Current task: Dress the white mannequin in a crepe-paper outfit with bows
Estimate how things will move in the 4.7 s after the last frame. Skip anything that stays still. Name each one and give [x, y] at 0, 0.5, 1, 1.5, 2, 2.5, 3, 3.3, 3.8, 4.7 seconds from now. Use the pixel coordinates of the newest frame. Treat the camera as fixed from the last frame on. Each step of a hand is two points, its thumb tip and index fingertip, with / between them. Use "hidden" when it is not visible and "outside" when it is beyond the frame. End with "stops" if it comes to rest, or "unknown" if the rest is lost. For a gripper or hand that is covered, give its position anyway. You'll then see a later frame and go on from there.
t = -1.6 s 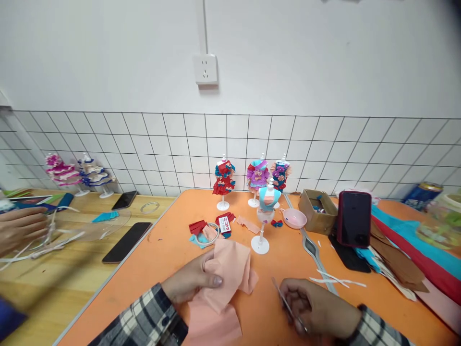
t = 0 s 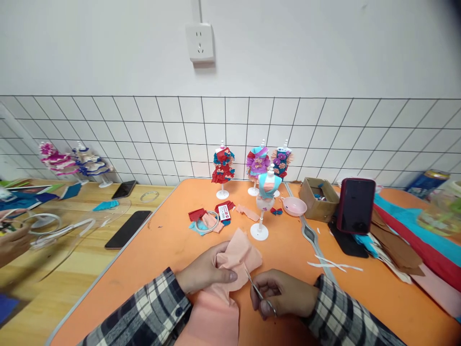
left hand: [239, 279]/[247, 249] [241, 269]/[242, 245] [239, 266]/[239, 241] [240, 267]/[240, 241] [241, 270]/[240, 240] [242, 274]/[243, 243] [242, 273]/[243, 240] [236, 264]/[237, 232] [241, 277]/[241, 234] [240, 274]/[239, 237]
right hand: [259, 318]/[256, 313] [257, 316]/[257, 315] [253, 308]/[255, 310] [253, 308]/[253, 311] [254, 310]/[253, 309] [254, 313]/[254, 308] [253, 315]/[255, 311] [252, 317]/[254, 313] stops

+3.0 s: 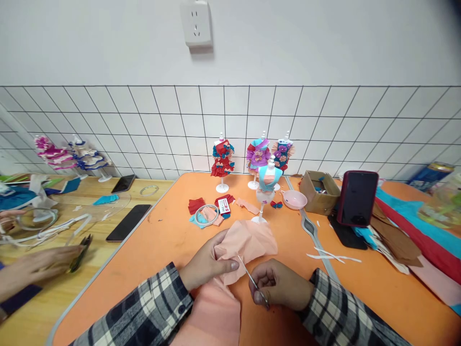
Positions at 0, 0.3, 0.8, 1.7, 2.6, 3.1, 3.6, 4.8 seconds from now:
long peach crepe-paper sheet: [226, 284] [228, 279] [231, 279] [232, 280] [227, 296] stops
small peach crepe-paper piece: hidden hidden hidden hidden [241, 256] [242, 256] hidden [252, 248]
small metal scissors: [253, 282] [252, 283] [256, 286] [256, 288] [253, 285] [251, 280] [261, 270] [264, 273]
left hand: [241, 265]/[243, 232] [235, 256]/[236, 225] [239, 268]/[240, 227] [239, 266]/[238, 230] stops
right hand: [251, 304]/[254, 300] [251, 307]/[252, 303] [252, 306]/[252, 304] [252, 308]/[257, 307] [250, 306]/[255, 306] [250, 298]/[249, 298] [258, 285]/[260, 286] [263, 287]/[260, 289]

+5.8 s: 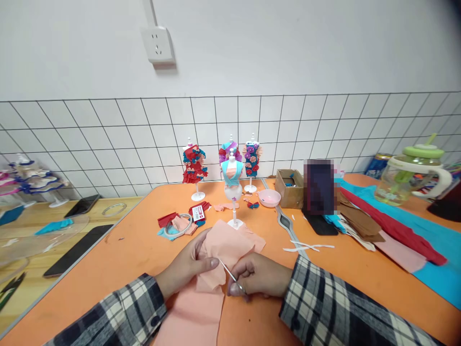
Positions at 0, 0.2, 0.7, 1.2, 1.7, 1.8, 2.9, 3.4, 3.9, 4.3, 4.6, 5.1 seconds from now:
small peach crepe-paper piece: [221, 252] [224, 251] [223, 252] [218, 256] [219, 256] [219, 256] [219, 257] [218, 270] [215, 279] [217, 285] [216, 287] [212, 295]
small metal scissors: [233, 277] [233, 276] [235, 278] [233, 278] [232, 277] [232, 278] [234, 282] [242, 286] [242, 289] [241, 295] [235, 290] [234, 295]
left hand: [219, 262]/[224, 229] [219, 265]/[225, 230] [221, 268]/[226, 231] [217, 264]/[221, 269] [218, 263]/[222, 269] [220, 270]/[228, 259] [217, 265]/[220, 233] [214, 278]/[218, 237] [211, 288]/[218, 261] [214, 288]/[231, 265] [222, 284]/[225, 289] [220, 278]/[221, 276]
right hand: [226, 296]/[229, 297] [226, 296]/[230, 298] [227, 296]/[232, 296] [228, 298]/[233, 298] [227, 295]/[232, 303] [228, 295]/[233, 303] [232, 305]/[229, 305] [242, 309]/[233, 308] [250, 325]/[236, 323] [252, 316]/[236, 325] [243, 315]/[233, 318] [239, 323]/[234, 319]

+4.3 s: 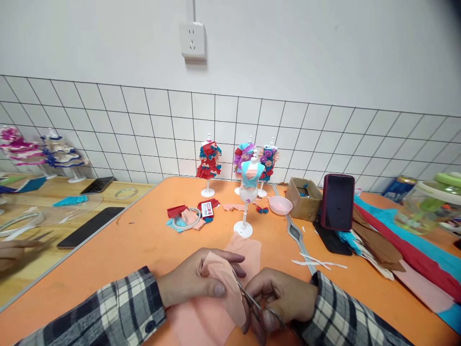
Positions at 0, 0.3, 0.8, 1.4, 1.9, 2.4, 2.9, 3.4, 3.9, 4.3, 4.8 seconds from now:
small peach crepe-paper piece: [228, 285] [226, 287] [221, 294] [223, 275] [224, 291] [225, 292] [226, 298] [226, 284] [227, 290] [227, 290] [226, 296]
small metal scissors: [252, 300] [246, 294] [243, 298] [247, 286] [242, 292] [243, 289] [245, 295] [246, 286] [245, 287] [244, 292] [241, 292]
left hand: [226, 288]/[242, 267] [234, 285]/[234, 290] [231, 278]/[230, 276] [217, 244]/[227, 257] [233, 286]/[231, 295] [233, 288]/[237, 286] [232, 282]/[232, 283] [230, 269]/[232, 274] [233, 279]/[230, 283] [227, 266]/[232, 265] [230, 277]/[230, 277]
right hand: [265, 325]/[243, 330] [257, 323]/[241, 323] [251, 330]/[240, 323] [249, 311]/[242, 312] [253, 317]/[236, 322] [250, 310]/[243, 316] [254, 317]/[246, 323] [254, 303]/[241, 319] [254, 308]/[241, 317] [248, 320]/[239, 317] [248, 317]/[236, 317]

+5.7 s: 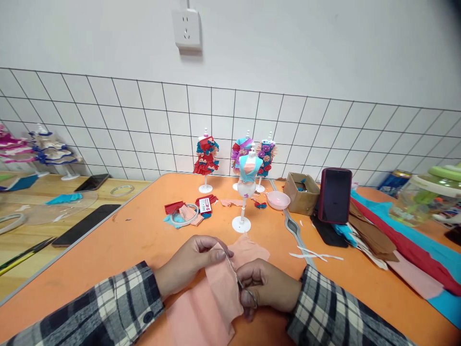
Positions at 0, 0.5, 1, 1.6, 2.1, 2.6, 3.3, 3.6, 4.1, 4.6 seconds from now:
small peach crepe-paper piece: [224, 284] [225, 287] [226, 291] [225, 295] [224, 297] [229, 296] [226, 295] [224, 299] [220, 292] [221, 299]
left hand: [226, 254]/[229, 258] [228, 256]/[228, 267] [229, 262]/[227, 271] [231, 270]/[226, 276] [229, 262]/[230, 266] [229, 261]/[231, 269] [231, 268]/[229, 273] [232, 270]/[232, 277] [229, 258]/[230, 265] [230, 265]/[230, 272]
right hand: [242, 304]/[233, 305] [251, 305]/[236, 314] [252, 303]/[236, 315] [249, 309]/[235, 313] [249, 310]/[232, 311] [250, 303]/[231, 310] [249, 306]/[232, 311] [248, 308]/[232, 314] [242, 308]/[232, 306] [242, 309]/[232, 310]

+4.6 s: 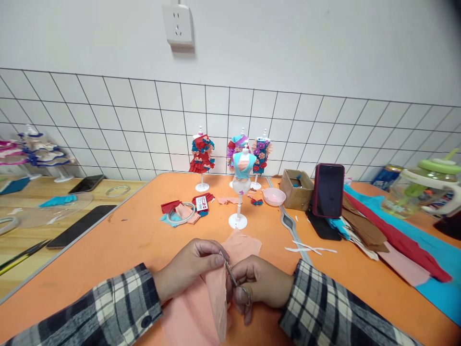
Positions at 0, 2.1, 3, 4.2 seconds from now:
long peach crepe-paper sheet: [191, 316] [234, 246] [236, 230] [232, 249]
small peach crepe-paper piece: [217, 293] [185, 249] [172, 218] [173, 221]
small metal scissors: [233, 279] hidden [277, 251] [277, 251]
left hand: [225, 261]/[226, 267] [175, 279]/[183, 278] [176, 242]/[187, 228] [206, 264]/[217, 264]
right hand: [236, 302]/[228, 304] [238, 264]/[238, 250] [181, 220]/[182, 221] [253, 265]/[252, 253]

